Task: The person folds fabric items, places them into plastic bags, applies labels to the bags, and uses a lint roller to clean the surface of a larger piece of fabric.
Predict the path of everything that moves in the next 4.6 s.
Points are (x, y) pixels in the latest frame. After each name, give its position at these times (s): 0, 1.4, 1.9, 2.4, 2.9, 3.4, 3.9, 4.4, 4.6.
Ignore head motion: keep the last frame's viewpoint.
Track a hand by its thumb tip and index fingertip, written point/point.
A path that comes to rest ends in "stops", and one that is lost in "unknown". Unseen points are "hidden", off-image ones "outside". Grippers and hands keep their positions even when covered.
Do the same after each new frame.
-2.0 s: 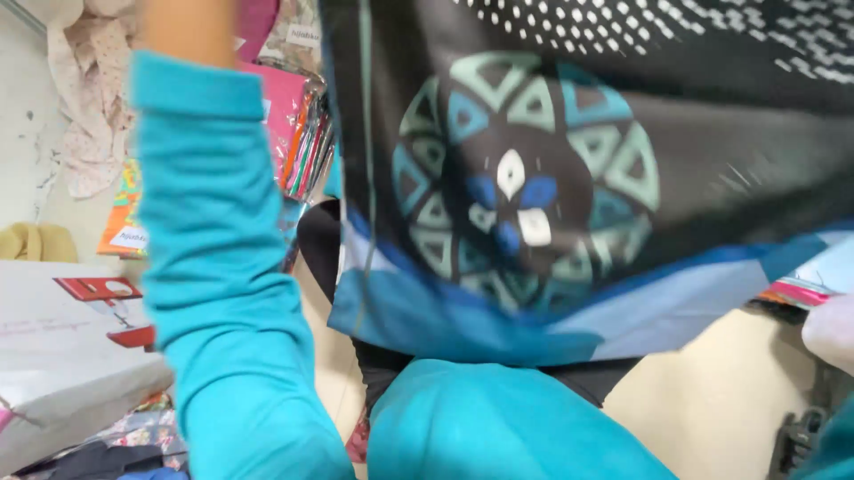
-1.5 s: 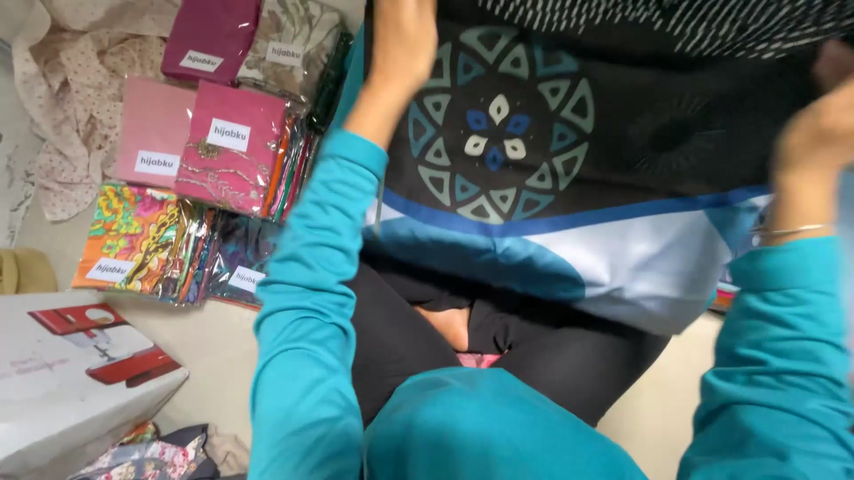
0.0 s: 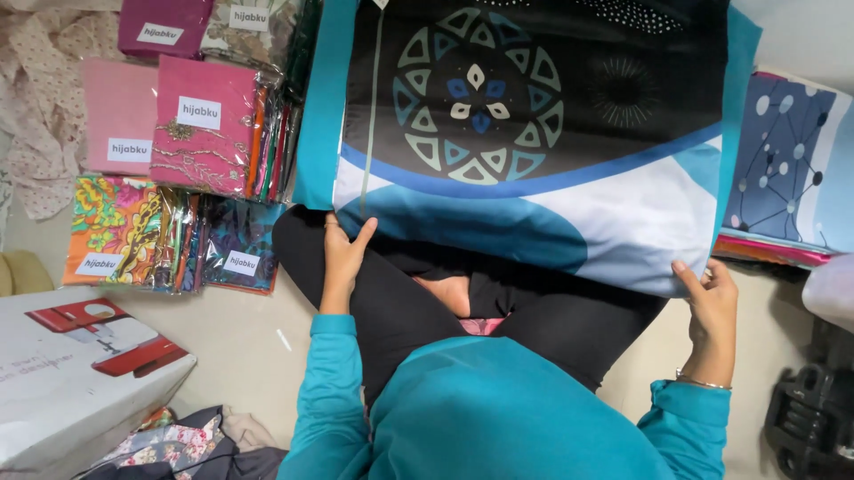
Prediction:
black, blue and white patterned scarf: (531, 133) (524, 104) stops
white lint roller: hidden (708, 75) outside (684, 61) (533, 64) (494, 20) (467, 108) (423, 87) (497, 167)
left hand: (370, 223)/(341, 204) (458, 108)/(447, 69) (460, 103)/(450, 63) (460, 107)/(451, 67) (446, 103)/(432, 64) (435, 94)/(413, 58) (367, 93)/(347, 64) (378, 103)/(357, 73) (410, 120)/(386, 86)
right hand: (683, 268)/(695, 259) (735, 152)/(782, 111) (642, 37)/(664, 1) (678, 115)/(701, 82) (570, 102)/(574, 58) (524, 72)/(526, 28) (516, 148)/(502, 110) (467, 134)/(455, 95) (536, 218)/(526, 177)

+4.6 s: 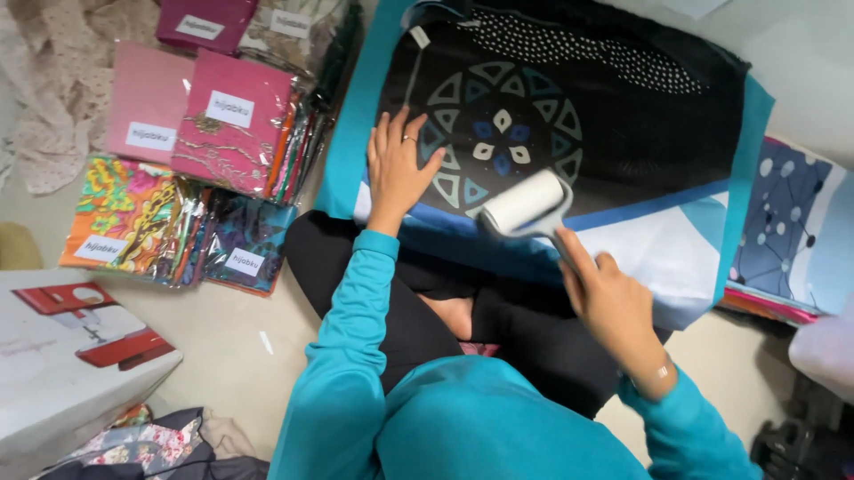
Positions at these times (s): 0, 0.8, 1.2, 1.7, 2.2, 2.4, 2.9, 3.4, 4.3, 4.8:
white lint roller: (530, 211) (640, 236) (715, 157) (707, 256) (480, 157) (477, 153) (631, 226) (714, 231) (731, 155) hidden
left hand: (444, 153)/(425, 118) (450, 155)/(428, 110) (448, 154)/(427, 110) (446, 158)/(424, 114) (423, 176)/(412, 139) (420, 175)/(410, 138) (432, 181)/(410, 141) stops
right hand: (564, 265)/(559, 224) (654, 290)/(671, 257) (711, 211)/(741, 181) (707, 316)/(734, 284) (524, 212)/(516, 178) (514, 208)/(508, 173) (640, 288)/(650, 257) (700, 288)/(725, 260) (710, 214)/(745, 183) unknown

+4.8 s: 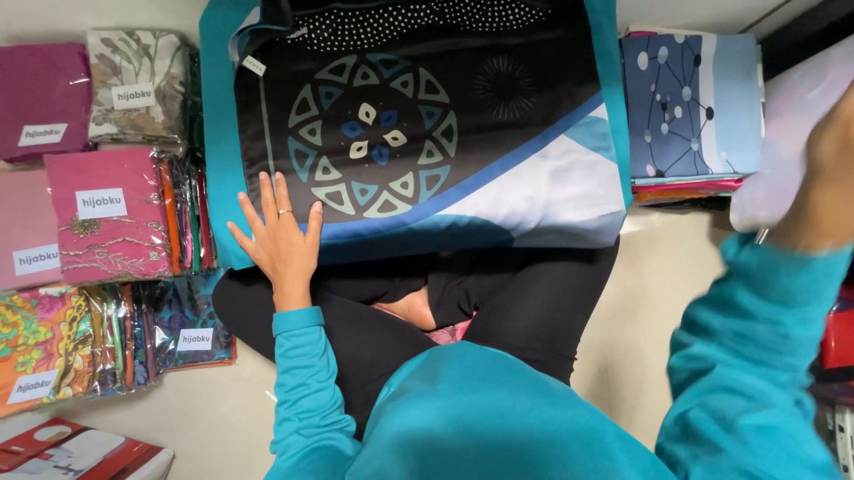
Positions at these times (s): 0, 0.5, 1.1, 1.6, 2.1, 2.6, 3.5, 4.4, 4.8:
black, blue and white patterned scarf: (427, 127) (427, 127) (427, 127) (427, 127) (436, 129) (432, 142) (440, 143) (440, 159) (436, 149)

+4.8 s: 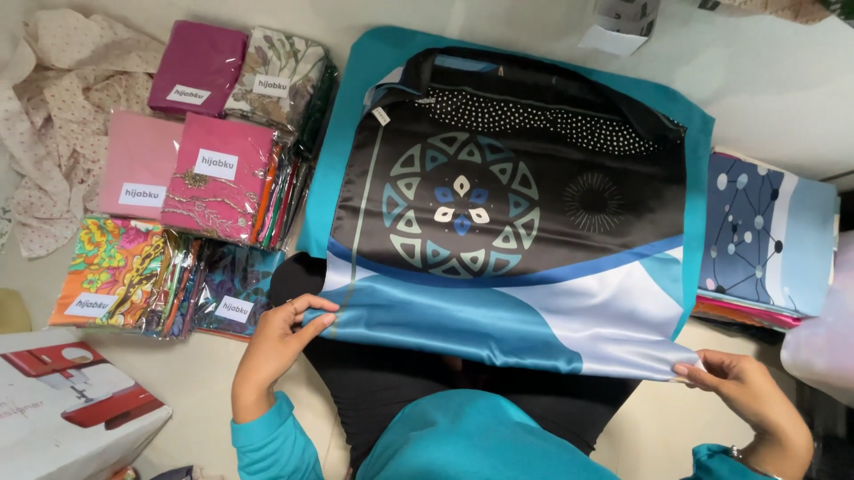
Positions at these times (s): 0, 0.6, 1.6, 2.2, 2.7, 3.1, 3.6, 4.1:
black, blue and white patterned scarf: (514, 213) (518, 189) (528, 190) (520, 253) (518, 250) (518, 247) (550, 301) (548, 211)
left hand: (331, 319)/(334, 310) (400, 153)/(408, 132) (373, 90)/(373, 74) (340, 233)/(357, 220) (361, 177)/(345, 144) (362, 165)/(362, 138) (302, 223)/(284, 209) (332, 60)/(301, 31)
right hand: (681, 369)/(680, 370) (647, 170)/(660, 141) (705, 151)/(713, 134) (720, 308)/(693, 285) (685, 213)/(698, 197) (691, 214)/(695, 202) unknown

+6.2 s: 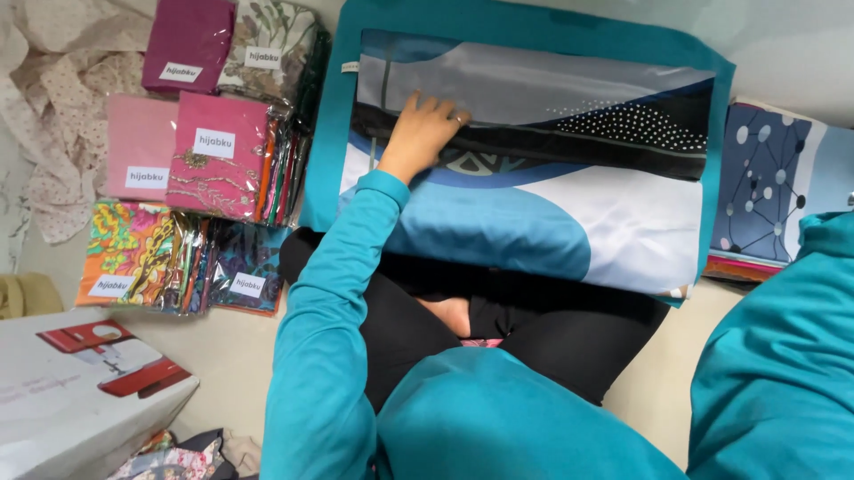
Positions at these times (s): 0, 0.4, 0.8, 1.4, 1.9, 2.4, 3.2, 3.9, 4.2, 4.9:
white lint roller: hidden hidden (492, 35) (531, 138) (541, 79) (635, 64) (666, 63) (497, 74) (450, 70) (648, 107)
left hand: (438, 140)/(461, 118) (430, 132)/(429, 110) (420, 98)/(400, 63) (433, 111)/(401, 66) (435, 113)/(405, 66) (436, 113)/(406, 64) (434, 111)/(403, 62) (418, 99)/(396, 63) stops

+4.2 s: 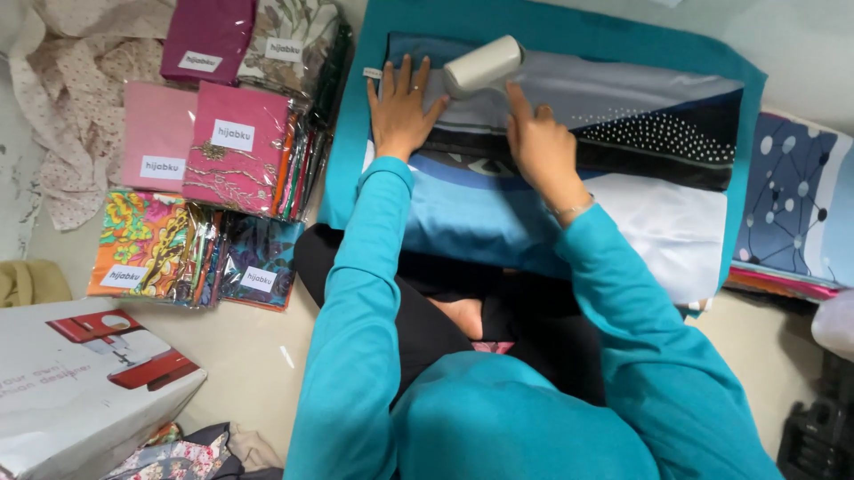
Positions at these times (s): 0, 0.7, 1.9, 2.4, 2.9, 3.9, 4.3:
black, blue and white patterned scarf: (554, 167) (554, 167) (554, 167) (554, 167) (554, 167) (560, 189) (561, 192)
white lint roller: (486, 71) (696, 121) outside hidden hidden hidden hidden
left hand: (443, 98)/(423, 60) (446, 101)/(423, 60) (463, 125)/(443, 70) (423, 128)/(439, 112) (383, 190)/(378, 168) (369, 271)/(367, 239) (358, 241)/(364, 235)
right hand: (515, 120)/(516, 82) (690, 174)/(714, 139) outside unknown

